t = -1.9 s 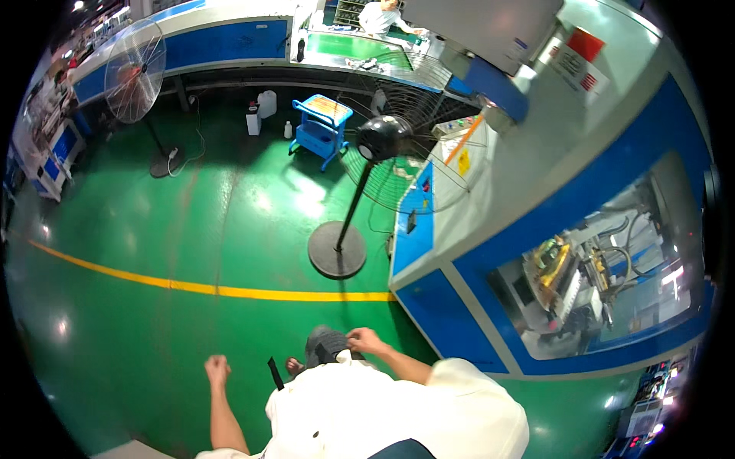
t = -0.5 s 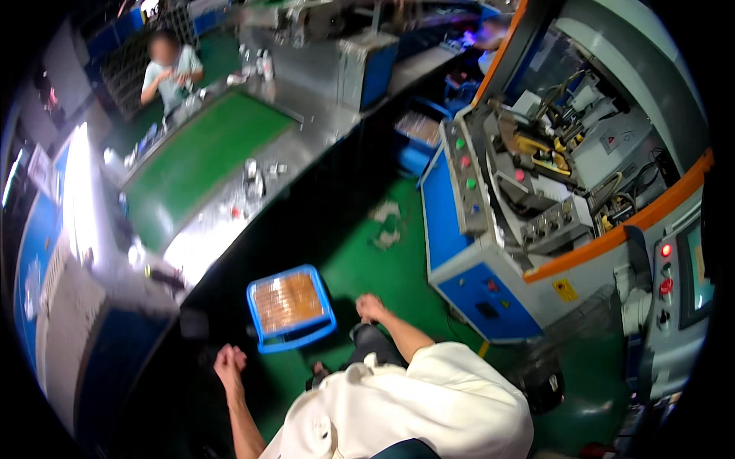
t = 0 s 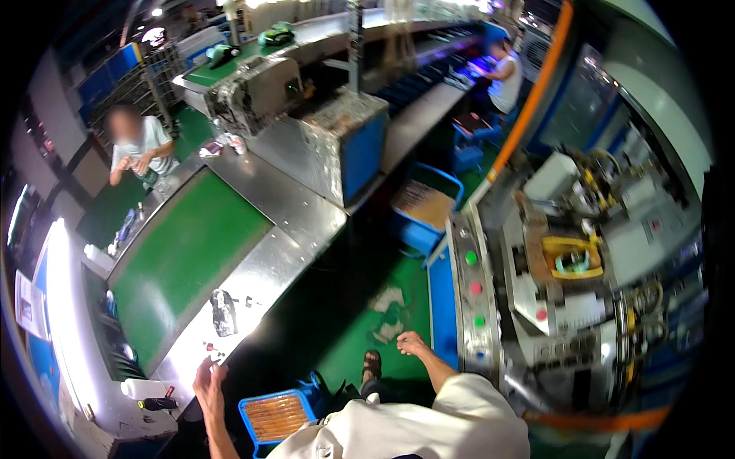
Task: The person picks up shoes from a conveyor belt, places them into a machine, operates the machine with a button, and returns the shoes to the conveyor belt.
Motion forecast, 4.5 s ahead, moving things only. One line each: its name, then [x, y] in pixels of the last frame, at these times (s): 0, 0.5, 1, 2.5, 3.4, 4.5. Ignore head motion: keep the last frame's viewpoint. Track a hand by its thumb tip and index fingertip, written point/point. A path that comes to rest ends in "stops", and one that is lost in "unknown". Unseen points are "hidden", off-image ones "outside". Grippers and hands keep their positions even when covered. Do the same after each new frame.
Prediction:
mint green and black sneaker: [276, 36] [276, 36] [276, 36] [276, 36] [353, 106] [346, 108]
mint green and black sneaker: [220, 54] [220, 54] [220, 54] [367, 85] [362, 97] [368, 103]
left hand: [216, 367]/[212, 357] [205, 120]/[192, 107] [228, 59]/[207, 53] [345, 62]/[341, 71] [362, 107]/[336, 97] [374, 127]/[345, 105]
right hand: [399, 343]/[398, 341] [369, 113]/[369, 107] [304, 23]/[321, 20] [331, 160]/[327, 160] [365, 100]/[359, 79] [375, 105]/[369, 87]

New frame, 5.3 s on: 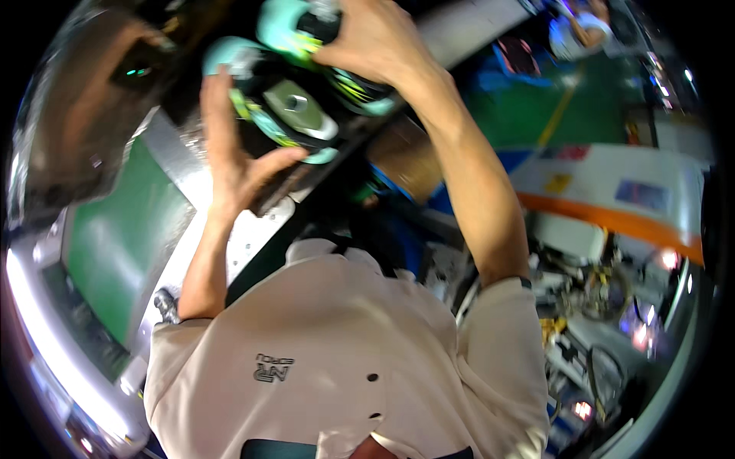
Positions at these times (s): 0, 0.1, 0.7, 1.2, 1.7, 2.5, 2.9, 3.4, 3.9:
mint green and black sneaker: [273, 106] [282, 98] [283, 110] [294, 112] stops
mint green and black sneaker: [325, 48] [327, 47] [334, 51] [338, 39] [360, 81] [316, 33] [542, 307] [472, 412] [511, 375]
mint green and black sneaker: [521, 329] [521, 329] [521, 329] [521, 329] [521, 329] [521, 329] [521, 329] [521, 329] [515, 344]
left hand: [306, 152]/[230, 72] [312, 152]/[236, 70] [288, 134]/[238, 81] outside outside [320, 263]/[345, 252] [414, 304]/[418, 297] [513, 344]/[522, 325] [516, 338]/[514, 332]
right hand: [330, 44]/[336, 4] [335, 47]/[341, 4] [326, 45]/[336, 2] [317, 35]/outside [310, 23]/outside [324, 77]/[357, 35] [505, 320]/[545, 323] [462, 419]/[469, 425] [514, 376]/[514, 380]

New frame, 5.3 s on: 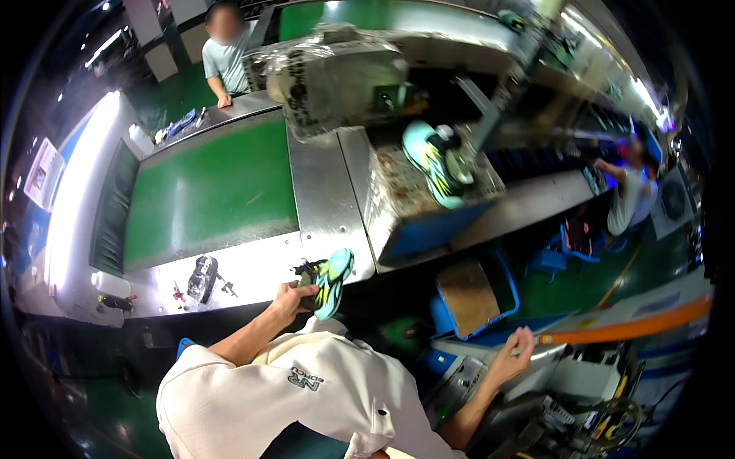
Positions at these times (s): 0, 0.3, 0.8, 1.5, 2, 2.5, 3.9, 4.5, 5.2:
mint green and black sneaker: [439, 163] [439, 163] hidden hidden [433, 153] [458, 274] outside outside hidden
mint green and black sneaker: [328, 282] [289, 213] [282, 149] [284, 125] hidden hidden hidden [306, 133] [306, 133]
mint green and black sneaker: hidden hidden hidden hidden hidden hidden [484, 394] [395, 341] [274, 201]
left hand: [316, 287]/[312, 284] [284, 218]/[281, 218] [284, 149]/[275, 153] [291, 132]/[278, 131] [320, 197]/[321, 200] [411, 286]/[429, 265] [486, 394]/[492, 382] [386, 346]/[384, 342] [275, 200]/[273, 203]
right hand: [515, 336]/[525, 329] [467, 173]/[484, 145] [482, 196]/[493, 172] [465, 181]/[481, 157] [448, 187]/[463, 157] [432, 300]/[484, 301] outside [453, 395]/[456, 391] [500, 127]/[503, 116]

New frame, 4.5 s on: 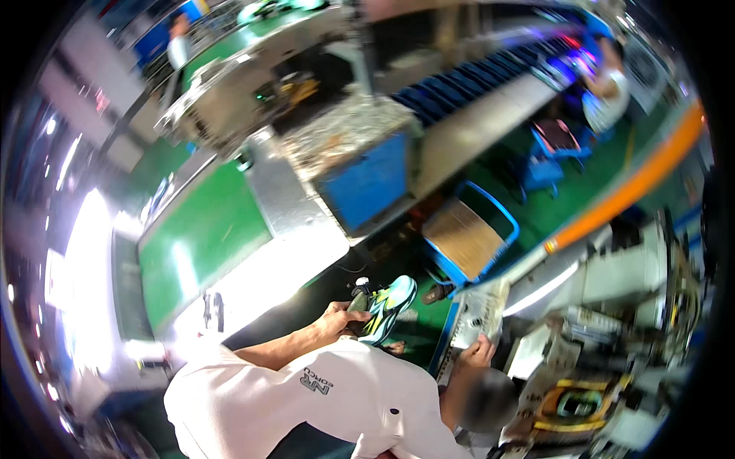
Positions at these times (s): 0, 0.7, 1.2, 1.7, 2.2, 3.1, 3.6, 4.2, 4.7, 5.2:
mint green and black sneaker: [243, 158] [243, 158] [243, 158] [228, 172] hidden hidden hidden hidden [214, 208] [214, 208]
mint green and black sneaker: [382, 309] [233, 230] [214, 178] [202, 220] stops
mint green and black sneaker: hidden [252, 21] [253, 22] [244, 25] [181, 51] outside outside [565, 417] [557, 432] hidden
mint green and black sneaker: hidden hidden hidden hidden hidden [550, 452] [566, 426] [512, 370] [369, 367] [290, 257]
left hand: [365, 316]/[366, 313] [234, 230]/[235, 233] [226, 179]/[212, 182] [237, 176]/[225, 177] [261, 212]/[281, 214] [492, 443]/[512, 426] [557, 424]/[563, 408] [465, 363]/[472, 339] [360, 362]/[357, 359] [300, 257]/[295, 260]
right hand: [482, 343]/[484, 336] [340, 40]/[339, 30] [290, 7]/outside [279, 15]/outside [234, 69]/[236, 39] outside outside [567, 412]/[570, 428] [478, 378]/[483, 371] [482, 295]/[489, 288]

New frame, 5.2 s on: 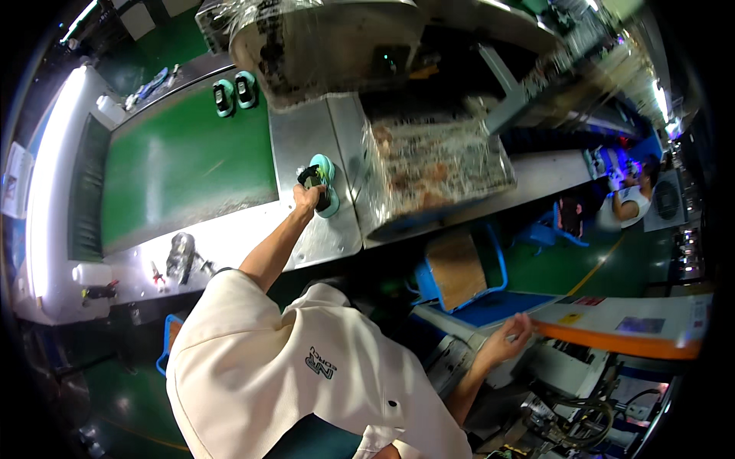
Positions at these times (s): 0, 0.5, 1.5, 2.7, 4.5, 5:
mint green and black sneaker: [320, 185] [325, 177] [333, 162] stops
mint green and black sneaker: hidden hidden hidden outside [312, 243] [265, 108]
left hand: [325, 188]/[314, 187] [357, 181]/[340, 170] [354, 214]/[360, 215] outside/[477, 449] [304, 247]/[303, 244] [264, 110]/[256, 110]
right hand: [515, 321]/[522, 317] outside outside outside [487, 359]/[495, 355] outside

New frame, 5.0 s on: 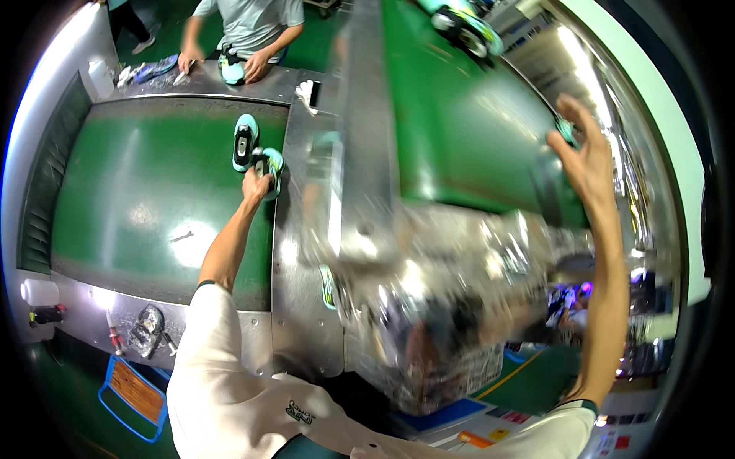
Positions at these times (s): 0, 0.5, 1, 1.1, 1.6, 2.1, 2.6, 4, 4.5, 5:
mint green and black sneaker: [268, 172] [267, 150] stops
mint green and black sneaker: [463, 26] [443, 18] [555, 128] [665, 233] outside outside outside outside hidden hidden
mint green and black sneaker: hidden hidden hidden hidden hidden outside outside [363, 438] [293, 278] [308, 162]
left hand: [266, 177]/[255, 169] [269, 223]/[257, 200] [325, 357]/[328, 342] [360, 383]/[368, 367] outside outside outside [322, 407]/[311, 393] [277, 280]/[260, 265] [317, 309]/[304, 283]
right hand: [550, 133]/[562, 100] [447, 33]/[468, 3] [530, 126]/[569, 103] [633, 212]/[672, 202] outside outside outside outside [560, 345]/[564, 339] [530, 160]/[544, 131]

